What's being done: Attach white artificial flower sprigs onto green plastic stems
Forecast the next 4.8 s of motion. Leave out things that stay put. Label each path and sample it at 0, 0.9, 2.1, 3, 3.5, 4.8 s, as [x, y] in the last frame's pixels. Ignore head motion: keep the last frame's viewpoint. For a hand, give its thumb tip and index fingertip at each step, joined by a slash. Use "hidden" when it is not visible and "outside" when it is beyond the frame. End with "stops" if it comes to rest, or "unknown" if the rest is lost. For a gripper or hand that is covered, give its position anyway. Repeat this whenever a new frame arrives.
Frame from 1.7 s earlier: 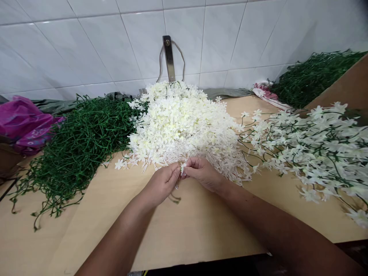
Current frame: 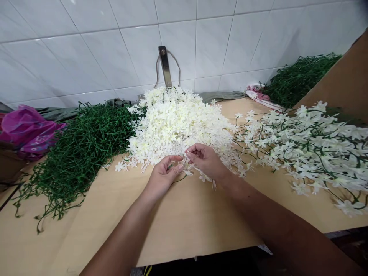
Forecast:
green forked plastic stem: [176, 180] hidden [164, 185] [167, 186] [165, 188] [169, 192]
white artificial flower: [188, 172] hidden [174, 182] [178, 181] [184, 185] [184, 200]
white artificial flower: [187, 157] [188, 156] [173, 165] [175, 163] [177, 162] [178, 164]
right hand: [186, 155]/[188, 157] [186, 154]/[190, 158] [176, 166]/[176, 167] [178, 162]/[181, 163] [178, 162]/[180, 158] [177, 165]/[183, 165]

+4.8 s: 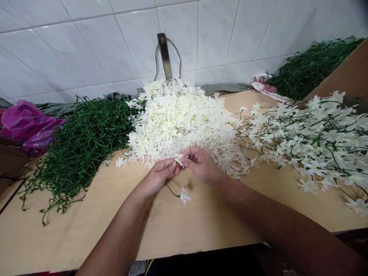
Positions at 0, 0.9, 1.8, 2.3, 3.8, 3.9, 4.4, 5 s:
green forked plastic stem: [169, 188] [164, 193] [164, 196] [164, 197] [167, 187] [166, 188] [168, 191] [170, 187]
white artificial flower: [185, 196] [176, 201] [175, 205] [175, 206] [177, 193] [176, 194] [175, 200] [180, 195]
white artificial flower: [179, 160] [178, 164] [178, 168] [177, 172] [179, 159] [179, 160] [178, 164] [181, 159]
left hand: [179, 162]/[177, 175] [180, 168]/[170, 178] [178, 172]/[171, 181] [178, 172]/[169, 182] [178, 161]/[173, 173] [178, 161]/[172, 173] [180, 167]/[175, 177] [181, 162]/[176, 172]
right hand: [178, 160]/[183, 160] [178, 169]/[184, 168] [176, 172]/[185, 169] [174, 174]/[183, 172] [181, 162]/[185, 169] [180, 163]/[185, 169] [180, 166]/[185, 172] [177, 163]/[184, 166]

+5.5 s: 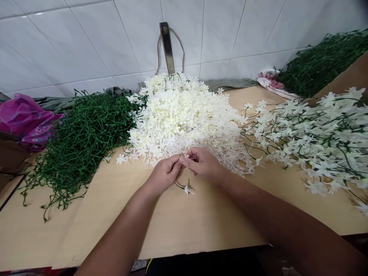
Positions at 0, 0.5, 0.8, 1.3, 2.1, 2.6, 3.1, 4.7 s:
green forked plastic stem: [177, 184] [180, 181] [179, 185] [177, 173] hidden hidden hidden hidden
white artificial flower: [188, 189] [192, 186] [191, 191] [191, 181] hidden hidden hidden hidden
white artificial flower: [185, 156] [186, 156] [184, 157] [193, 156] hidden hidden hidden hidden
left hand: [184, 160]/[183, 170] [185, 160]/[189, 168] [185, 161]/[186, 171] [178, 157]/[182, 165] [181, 160]/[187, 158] [180, 162]/[186, 168] [175, 158]/[181, 164] [128, 140]/[140, 143]
right hand: [181, 160]/[188, 163] [183, 157]/[189, 159] [181, 159]/[188, 162] [188, 153]/[194, 155] [360, 72]/outside [130, 131]/[133, 131] [127, 102]/[134, 107] [107, 88]/[114, 92]

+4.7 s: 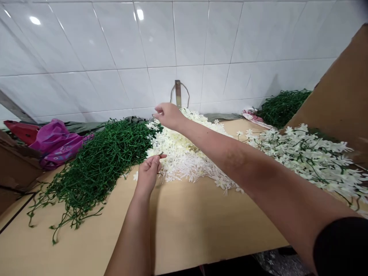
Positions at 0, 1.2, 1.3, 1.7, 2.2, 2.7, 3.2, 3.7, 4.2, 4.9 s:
green forked plastic stem: [159, 117] [189, 208] stops
white artificial flower: hidden hidden hidden hidden [183, 156] [197, 157] [192, 157] [197, 160] stops
left hand: [160, 154]/[165, 158] [184, 167]/[185, 166] [183, 163]/[182, 159] [183, 157]/[183, 159] [183, 155]/[179, 156] [198, 159]/[194, 157] [194, 157]/[191, 158] [198, 160]/[194, 162] stops
right hand: [151, 119]/[155, 122] [199, 156]/[201, 157] [200, 155]/[202, 156] [200, 157]/[199, 152] [203, 155]/[201, 152] [199, 158]/[199, 155] [203, 154]/[203, 153] [200, 159]/[200, 157] [201, 155]/[202, 156] [201, 159]/[201, 160]

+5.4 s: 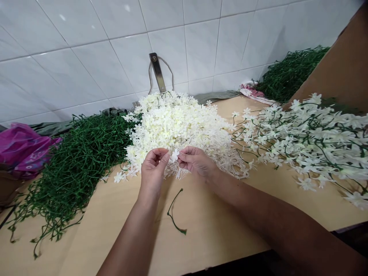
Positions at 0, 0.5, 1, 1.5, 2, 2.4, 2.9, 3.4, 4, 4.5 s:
green forked plastic stem: [171, 212] [171, 212] [171, 212] [171, 212] [170, 210] [160, 205] [155, 207] stops
white artificial flower: [175, 156] [176, 156] [175, 157] [176, 156] [179, 160] [175, 171] [172, 174] stops
left hand: [171, 154]/[166, 151] [178, 158]/[175, 155] [177, 159]/[171, 156] [174, 156]/[173, 157] [181, 189]/[178, 199] [171, 177]/[171, 187] [166, 178]/[166, 190] [165, 176]/[164, 191] stops
right hand: [177, 155]/[182, 155] [175, 156]/[181, 157] [171, 162]/[176, 156] [176, 157]/[179, 157] [176, 162]/[178, 162] [171, 172]/[176, 170] [168, 177]/[175, 174] [169, 176]/[174, 175] [170, 177]/[173, 177] [168, 176]/[173, 177]

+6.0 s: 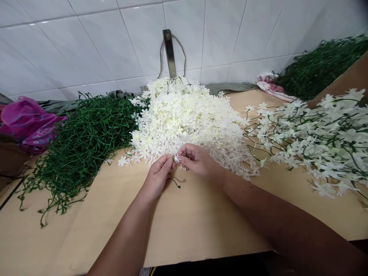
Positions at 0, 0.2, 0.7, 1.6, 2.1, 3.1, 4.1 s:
green forked plastic stem: [172, 179] [173, 179] [172, 180] [169, 184] [171, 185] [170, 188] [168, 198]
white artificial flower: [177, 158] [176, 159] [176, 159] [174, 158] [175, 160] [173, 162] [181, 174]
left hand: [176, 159]/[173, 168] [177, 158]/[174, 167] [175, 157]/[173, 167] [175, 156]/[171, 167] [175, 156]/[171, 168] [179, 160]/[173, 170] [158, 163]/[161, 166]
right hand: [178, 159]/[179, 159] [178, 160]/[179, 157] [179, 158]/[180, 160] [171, 162]/[175, 159] [173, 159]/[178, 159] [173, 162]/[176, 164] [178, 152]/[176, 151]

